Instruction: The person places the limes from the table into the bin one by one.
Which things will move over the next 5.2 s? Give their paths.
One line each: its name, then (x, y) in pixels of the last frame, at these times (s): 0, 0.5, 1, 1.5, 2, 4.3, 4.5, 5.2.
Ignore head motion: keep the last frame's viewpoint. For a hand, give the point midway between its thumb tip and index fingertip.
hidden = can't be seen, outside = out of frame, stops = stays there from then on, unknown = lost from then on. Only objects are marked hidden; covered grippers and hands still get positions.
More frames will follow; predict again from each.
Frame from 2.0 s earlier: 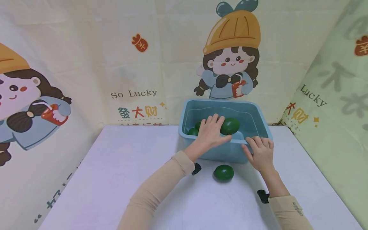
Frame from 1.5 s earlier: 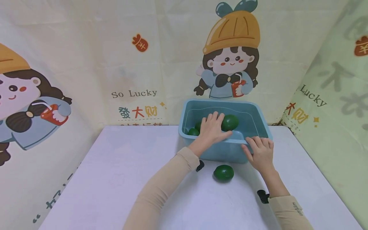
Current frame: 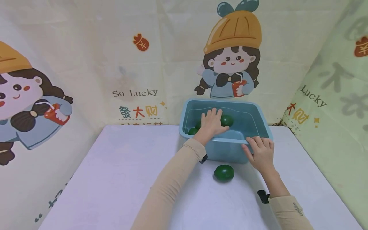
left hand: (226, 118) (225, 118) (224, 118) (226, 118) (229, 123) (224, 156) (224, 158) (223, 167)

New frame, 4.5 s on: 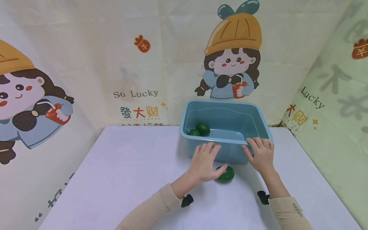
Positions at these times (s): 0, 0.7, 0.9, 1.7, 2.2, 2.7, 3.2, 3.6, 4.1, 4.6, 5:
left hand: (224, 158) (223, 167) (223, 169) (223, 172) (223, 173) stops

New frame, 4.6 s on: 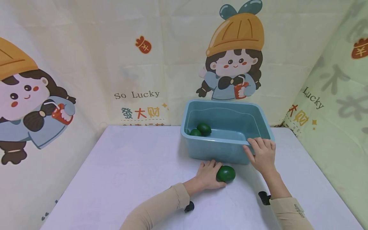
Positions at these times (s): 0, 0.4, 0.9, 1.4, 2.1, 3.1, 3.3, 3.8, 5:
green lime: (225, 174) (225, 173) (225, 173) (225, 172) (226, 169) (226, 169) (225, 167) (226, 166) (229, 159)
left hand: (225, 178) (225, 177) (225, 176) (225, 175) (226, 174) (225, 173) (225, 171) (226, 170) (228, 163)

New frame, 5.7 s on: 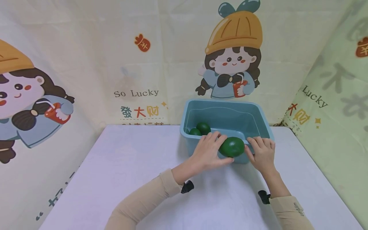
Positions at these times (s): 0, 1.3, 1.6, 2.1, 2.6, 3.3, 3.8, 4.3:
green lime: (232, 147) (227, 123) (225, 120) (222, 119) (219, 118) (217, 117) (215, 117) (216, 133)
left hand: (231, 150) (226, 124) (224, 121) (221, 120) (218, 118) (216, 117) (215, 117) (214, 115)

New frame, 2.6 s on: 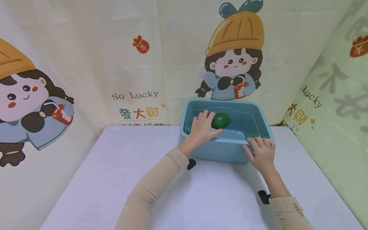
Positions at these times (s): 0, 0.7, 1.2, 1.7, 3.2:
green lime: (220, 121) (218, 120) (216, 120) (217, 136) (217, 136)

